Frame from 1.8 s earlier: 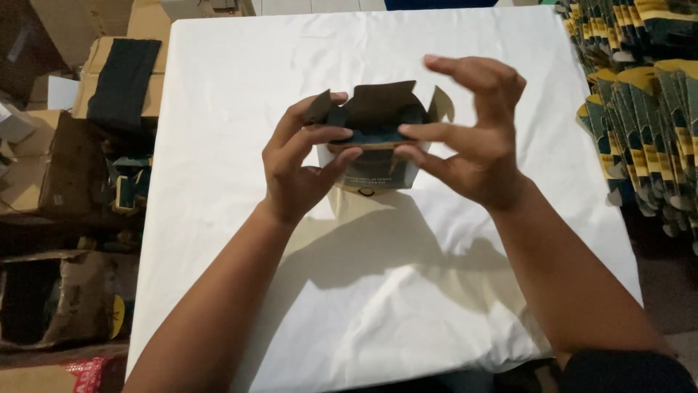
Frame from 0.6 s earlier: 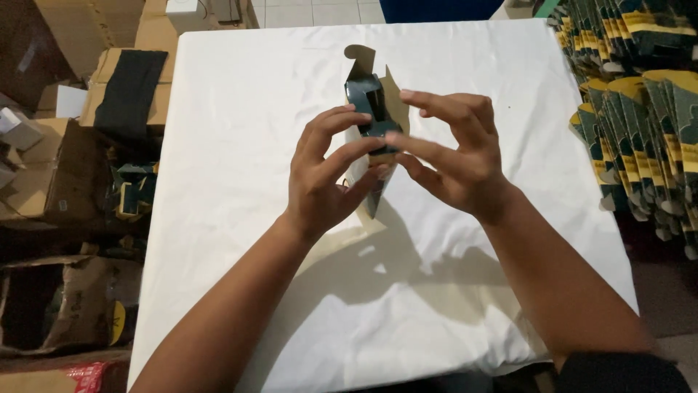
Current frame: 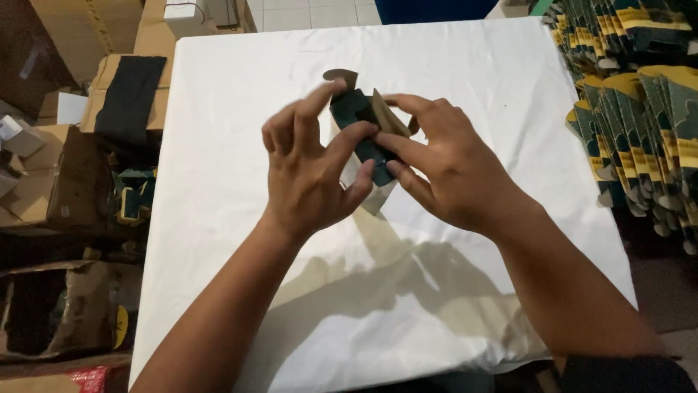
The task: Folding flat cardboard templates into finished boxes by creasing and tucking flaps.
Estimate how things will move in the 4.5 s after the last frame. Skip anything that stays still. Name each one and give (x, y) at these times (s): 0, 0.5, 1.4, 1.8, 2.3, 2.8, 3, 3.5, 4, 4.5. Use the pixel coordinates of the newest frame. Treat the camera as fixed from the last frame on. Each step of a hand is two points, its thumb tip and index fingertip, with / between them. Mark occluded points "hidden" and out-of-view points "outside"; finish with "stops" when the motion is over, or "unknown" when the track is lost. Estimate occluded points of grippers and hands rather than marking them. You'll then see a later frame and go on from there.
green and yellow cardboard gift box: (369, 140) (377, 144) (376, 145) (368, 137) (358, 142) (371, 146) (381, 154) (386, 152) (382, 149) (383, 141)
left hand: (372, 154)/(368, 127) (360, 155)/(372, 150) (373, 156)/(367, 157) (371, 139)/(355, 144) (349, 144)/(333, 97) (349, 156)/(352, 107) (374, 175)/(360, 147) (364, 171)/(358, 152) (367, 165)/(366, 165) (358, 152)/(372, 154)
right hand: (390, 163)/(376, 133) (404, 148)/(404, 138) (391, 145)/(394, 107) (371, 169)/(380, 140) (391, 141)/(379, 130) (391, 148)/(382, 149) (384, 162)/(390, 154) (396, 149)/(392, 150) (391, 174)/(397, 159) (391, 154)/(395, 163)

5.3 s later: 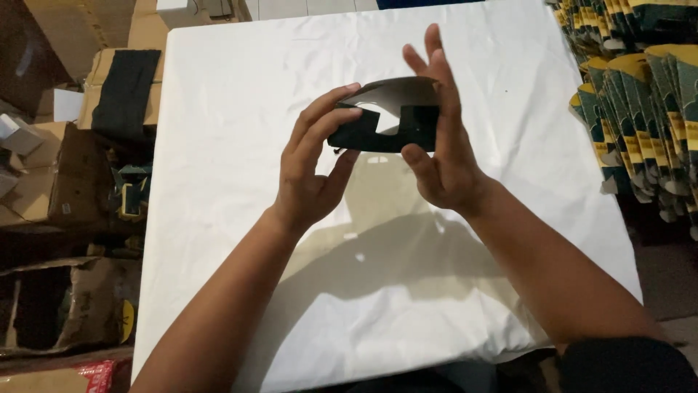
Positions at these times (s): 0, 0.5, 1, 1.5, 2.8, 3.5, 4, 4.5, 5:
green and yellow cardboard gift box: (382, 118) (366, 143) (371, 159) (375, 160) (365, 147) (377, 131) (357, 115) (378, 83) (375, 128)
left hand: (353, 140)/(355, 114) (336, 121)/(337, 112) (380, 217)/(361, 151) (386, 217)/(365, 168) (394, 199)/(371, 169) (369, 148)/(354, 117) (331, 119)/(323, 96) (340, 143)/(313, 98) (393, 187)/(337, 100)
right hand: (408, 145)/(437, 55) (365, 179)/(361, 134) (385, 173)/(375, 85) (382, 165)/(381, 131) (382, 156)/(362, 131) (382, 159)/(393, 88) (411, 103)/(415, 76) (431, 84)/(449, 52) (397, 150)/(400, 76)

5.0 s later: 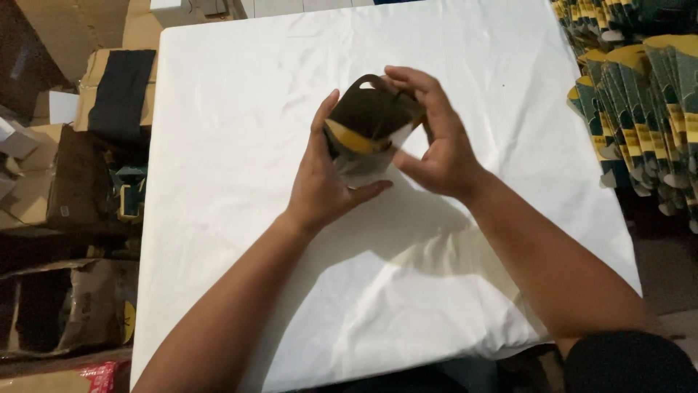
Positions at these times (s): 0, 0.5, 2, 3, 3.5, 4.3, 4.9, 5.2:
green and yellow cardboard gift box: (369, 126) (359, 129) (353, 134) (358, 134) (357, 143) (354, 142) (356, 144) (359, 147)
left hand: (388, 185)/(330, 98) (375, 165)/(319, 99) (339, 141)/(340, 115) (335, 135)/(297, 106) (349, 142)/(331, 129) (312, 120)/(313, 100) (333, 133)/(329, 136) (358, 154)/(340, 142)
right hand: (391, 148)/(393, 73) (415, 148)/(394, 110) (376, 128)/(366, 112) (392, 124)/(414, 82) (380, 137)/(382, 128) (377, 141)/(387, 133) (400, 121)/(384, 124) (388, 120)/(374, 124)

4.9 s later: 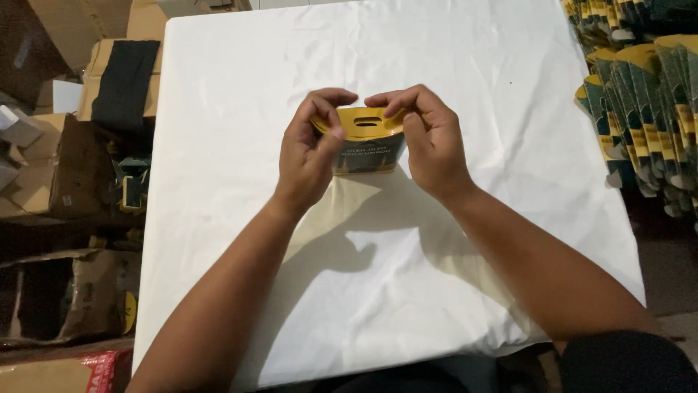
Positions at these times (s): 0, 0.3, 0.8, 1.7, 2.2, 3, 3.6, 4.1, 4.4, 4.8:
green and yellow cardboard gift box: (363, 139) (366, 141) (376, 156) (361, 135) (370, 82) (176, 89) (63, 212) hidden hidden hidden
green and yellow cardboard gift box: (685, 95) (685, 95) (685, 95) (685, 95) (685, 95) (685, 95) (685, 95) (685, 95) (685, 95) outside
left hand: (340, 127)/(336, 130) (365, 149)/(347, 136) (378, 153)/(360, 138) (331, 104)/(312, 103) (357, 110)/(321, 78) (178, 128)/(148, 100) (35, 236)/(39, 247) (196, 116)/(181, 99) (373, 145)/(364, 123) (380, 163)/(383, 148)
right hand: (408, 116)/(391, 119) (395, 115)/(381, 119) (398, 119)/(395, 123) (386, 143)/(391, 85) (378, 126)/(404, 81) (365, 159)/(366, 122) (368, 166)/(365, 126) (361, 164)/(362, 122) (414, 110)/(424, 82) (660, 82)/outside

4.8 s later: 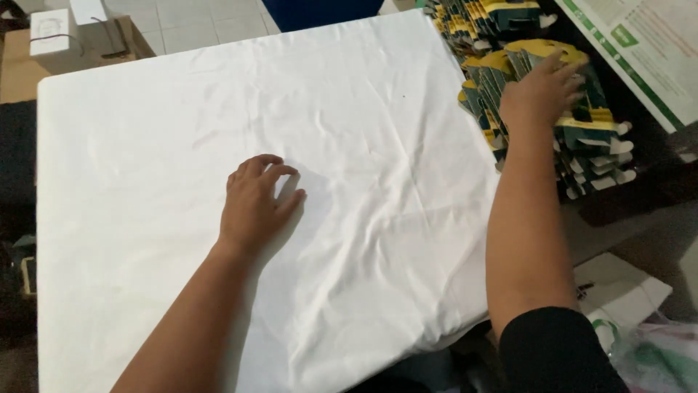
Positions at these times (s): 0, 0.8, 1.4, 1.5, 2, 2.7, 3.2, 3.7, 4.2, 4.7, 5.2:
green and yellow cardboard gift box: (569, 98) (565, 49) (192, 160) (163, 159) (181, 147) (199, 210) (195, 213) (214, 223) (197, 226) (152, 243) (176, 230)
left hand: (295, 194)/(296, 178) (291, 190)/(297, 173) (238, 162)/(247, 157) (229, 155)/(240, 149) (243, 152)/(231, 146) (299, 245)/(244, 120) (287, 260)/(252, 125) (303, 259)/(296, 147) (267, 230)/(282, 188) (247, 205)/(196, 157) (251, 197)/(259, 182)
right hand: (516, 81)/(565, 51) (567, 6)/outside (318, 133)/(314, 127) (305, 150)/(302, 140) (305, 143)/(312, 132) (335, 170)/(318, 149) (298, 210)/(307, 173) (292, 222)/(280, 169) (295, 206)/(289, 173) (298, 185)/(292, 163) (304, 190)/(307, 160)

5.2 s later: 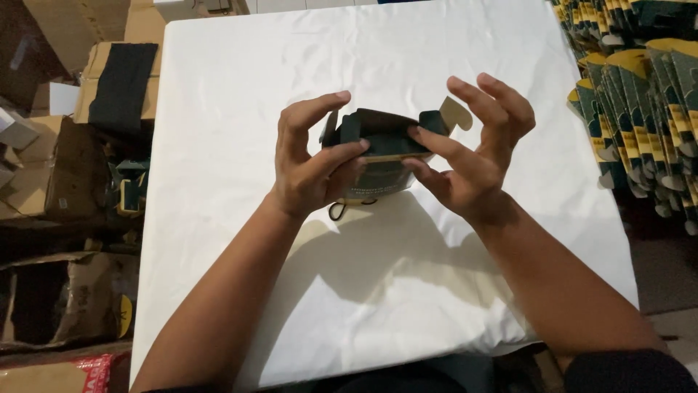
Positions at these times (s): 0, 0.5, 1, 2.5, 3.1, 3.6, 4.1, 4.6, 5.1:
green and yellow cardboard gift box: (382, 153) (387, 151) (383, 148) (395, 134) (393, 133) (375, 128) (382, 128) stops
left hand: (357, 157)/(364, 144) (385, 159)/(386, 147) (370, 154)/(375, 144) (412, 176)/(398, 137) (402, 168)/(398, 155) (394, 180)/(400, 149) (364, 135)/(333, 106) (372, 138)/(340, 97) (369, 140)/(361, 111)
right hand: (410, 160)/(414, 131) (412, 160)/(415, 126) (412, 158)/(411, 141) (412, 156)/(414, 140) (404, 165)/(401, 156) (396, 160)/(419, 138) (425, 123)/(420, 107) (428, 121)/(417, 110) (432, 119)/(424, 101)

